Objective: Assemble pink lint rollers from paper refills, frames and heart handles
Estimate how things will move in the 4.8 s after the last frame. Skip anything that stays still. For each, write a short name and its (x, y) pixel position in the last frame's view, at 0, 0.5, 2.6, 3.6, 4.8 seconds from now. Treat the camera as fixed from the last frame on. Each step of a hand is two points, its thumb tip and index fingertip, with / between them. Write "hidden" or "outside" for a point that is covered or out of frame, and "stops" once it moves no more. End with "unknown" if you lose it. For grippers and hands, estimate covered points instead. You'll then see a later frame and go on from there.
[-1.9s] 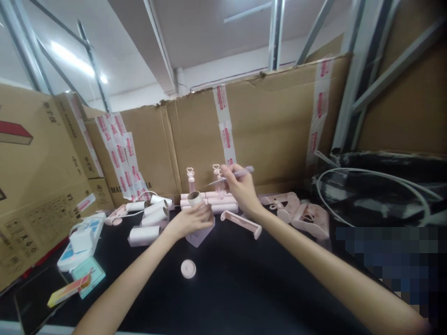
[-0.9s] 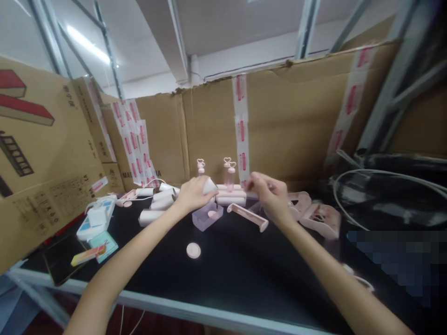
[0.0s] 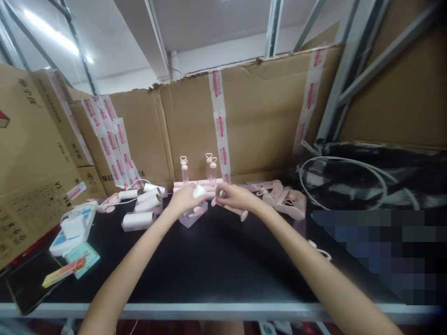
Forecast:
white paper roll: (198, 193) (190, 205) (178, 197) stops
translucent purple roller cover: (193, 216) (186, 218) (181, 208) stops
pink roller frame: (234, 210) (229, 204) (269, 192) (248, 192) (248, 192)
white paper roll: hidden hidden (219, 192) (219, 192) (201, 233)
pink roller frame: hidden hidden (218, 185) (218, 185) (213, 234)
translucent purple handle tube: hidden hidden (215, 173) (215, 173) (231, 210)
pink heart handle cap: hidden hidden (214, 161) (214, 161) (261, 194)
left hand: (252, 193)/(242, 189) (237, 215)/(234, 193) (250, 254)/(251, 239) (261, 191)/(256, 181) (235, 198)/(233, 187)
right hand: (262, 197)/(262, 196) (275, 200)/(283, 203) (308, 195)/(306, 187) (335, 220)/(323, 215) (270, 217)/(263, 208)

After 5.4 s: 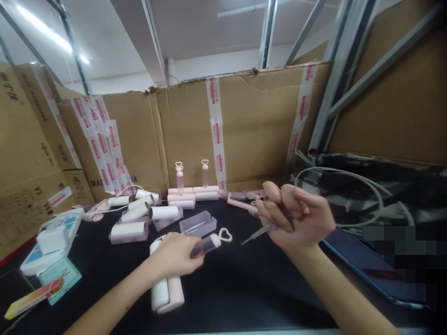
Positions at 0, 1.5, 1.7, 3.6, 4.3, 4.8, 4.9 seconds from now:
clear-handled screwdriver: (269, 228) hidden hidden (278, 205) (236, 251) (234, 253) (235, 260)
white paper roll: (159, 284) hidden (155, 252) hidden (178, 256) stops
pink roller frame: (175, 287) hidden (169, 266) hidden (192, 252) (191, 256) (191, 258)
translucent purple handle tube: (203, 247) hidden (210, 266) hidden hidden hidden hidden

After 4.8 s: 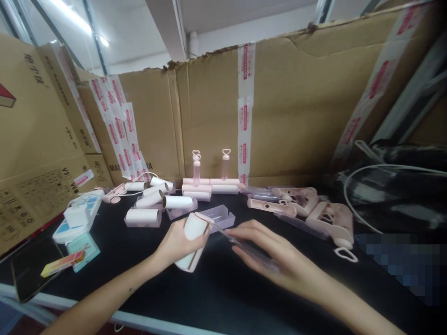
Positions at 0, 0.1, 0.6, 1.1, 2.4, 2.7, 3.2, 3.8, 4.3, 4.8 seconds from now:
clear-handled screwdriver: (248, 250) (248, 258) (234, 224) hidden (272, 180) (272, 193) (257, 198) (236, 193) (222, 190) (236, 194)
white paper roll: (191, 242) (192, 243) (208, 225) (254, 179) (213, 197) (211, 196) (212, 200) (225, 179) (202, 171) (203, 232)
pink roller frame: (203, 242) (203, 244) (216, 224) (258, 180) hidden hidden hidden hidden hidden hidden
translucent purple roller cover: (220, 218) (220, 218) (220, 218) (220, 218) (220, 218) (220, 218) (220, 218) (220, 218) (220, 218) (210, 246)
left hand: (250, 230)/(247, 224) (251, 232)/(248, 224) (270, 215)/(266, 208) (322, 175)/(312, 175) (267, 204)/(262, 186) (256, 204)/(263, 190) (250, 206)/(262, 198) (283, 192)/(272, 174) (260, 174)/(248, 164) (246, 253)/(245, 220)
right hand: (284, 246)/(269, 233) (281, 246)/(263, 234) (288, 237)/(274, 221) (336, 185)/(328, 182) (315, 171)/(300, 183) (309, 187)/(297, 195) (289, 193)/(289, 207) (298, 157)/(287, 160) (273, 185)/(270, 192) (283, 176)/(278, 173)

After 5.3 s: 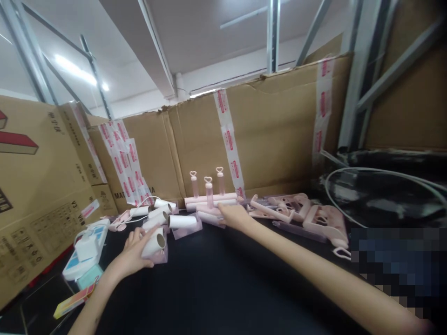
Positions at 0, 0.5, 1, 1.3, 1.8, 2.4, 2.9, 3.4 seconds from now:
clear-handled screwdriver: (257, 215) (280, 218) (351, 244) (279, 263) hidden hidden hidden hidden
white paper roll: (210, 220) (236, 272) (230, 277) hidden hidden hidden (225, 278) (246, 276)
pink roller frame: (210, 211) (236, 256) (240, 266) hidden hidden hidden (226, 260) (237, 261)
translucent purple roller cover: (210, 222) (236, 277) (230, 281) (216, 275) (193, 265) (211, 275) (226, 283) hidden
translucent purple handle tube: (210, 197) (227, 232) (247, 241) (245, 244) (235, 243) (224, 242) (223, 244) (245, 230)
pink heart handle cap: (208, 182) (224, 213) (259, 224) (263, 216) (269, 203) (276, 189) hidden hidden
left hand: (198, 258)/(201, 222) (284, 240)/(278, 239) (286, 254)/(279, 258) (283, 250)/(284, 238) (282, 287)/(283, 286) (269, 249)/(266, 250) (274, 267)/(260, 235) (279, 281)/(277, 258)
right hand: (264, 215)/(264, 208) (310, 215)/(325, 226) (376, 229)/(379, 258) (293, 231)/(278, 221) unknown

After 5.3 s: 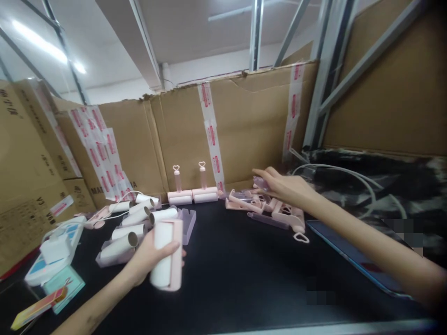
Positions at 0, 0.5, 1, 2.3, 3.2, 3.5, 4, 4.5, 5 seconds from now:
clear-handled screwdriver: hidden (250, 229) (239, 252) hidden hidden hidden hidden (222, 189) hidden
white paper roll: (163, 255) (182, 251) (187, 249) (182, 199) (168, 204) (170, 203) (167, 201) (183, 223) (177, 233)
pink roller frame: (177, 255) (198, 248) (198, 257) hidden hidden hidden hidden hidden hidden
translucent purple roller cover: (188, 226) (188, 226) (188, 226) (188, 226) (188, 226) (188, 226) (188, 226) (188, 226) (185, 236)
round pink end cap: hidden hidden hidden (182, 194) (186, 188) (183, 228) hidden hidden hidden
left hand: (224, 238)/(217, 233) (242, 228)/(234, 217) (243, 231)/(238, 224) (235, 199)/(230, 190) (223, 192)/(216, 189) (227, 192)/(219, 190) (224, 188)/(216, 185) (241, 210)/(231, 205) (247, 228)/(233, 210)
right hand: (298, 187)/(301, 173) (279, 208)/(266, 220) (257, 234)/(240, 226) (232, 193)/(232, 188) (232, 185)/(230, 181) (238, 150)/(228, 159) (231, 218)/(225, 204) (264, 173)/(261, 178) (244, 178)/(246, 175)

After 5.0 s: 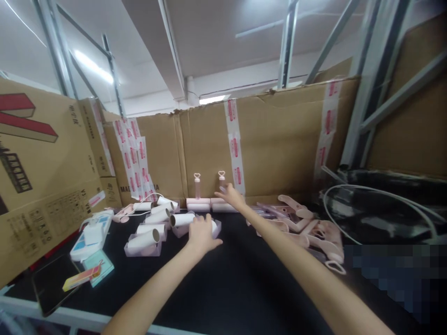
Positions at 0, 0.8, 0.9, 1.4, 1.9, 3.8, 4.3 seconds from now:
clear-handled screwdriver: hidden hidden hidden hidden (300, 216) (290, 260) hidden
white paper roll: (207, 227) (175, 231) (177, 225) (190, 216) stops
translucent purple roller cover: (215, 230) (182, 238) (183, 230) (188, 225) stops
pink lint roller with cover: (223, 204) (242, 231) (238, 233) (213, 253) (201, 283) (206, 257) (197, 247)
translucent purple handle tube: (223, 188) (257, 207) (249, 210) (232, 234) (227, 250) (252, 244) hidden
left hand: (266, 236)/(252, 217) (221, 237)/(228, 219) (221, 231)/(229, 214) (269, 256)/(263, 214) (259, 261)/(254, 258) (272, 253)/(270, 212) unknown
right hand: (265, 187)/(267, 184) (291, 210)/(295, 211) (286, 216)/(292, 217) (276, 242)/(268, 232) (346, 208)/(337, 230) (316, 258)/(296, 240) unknown

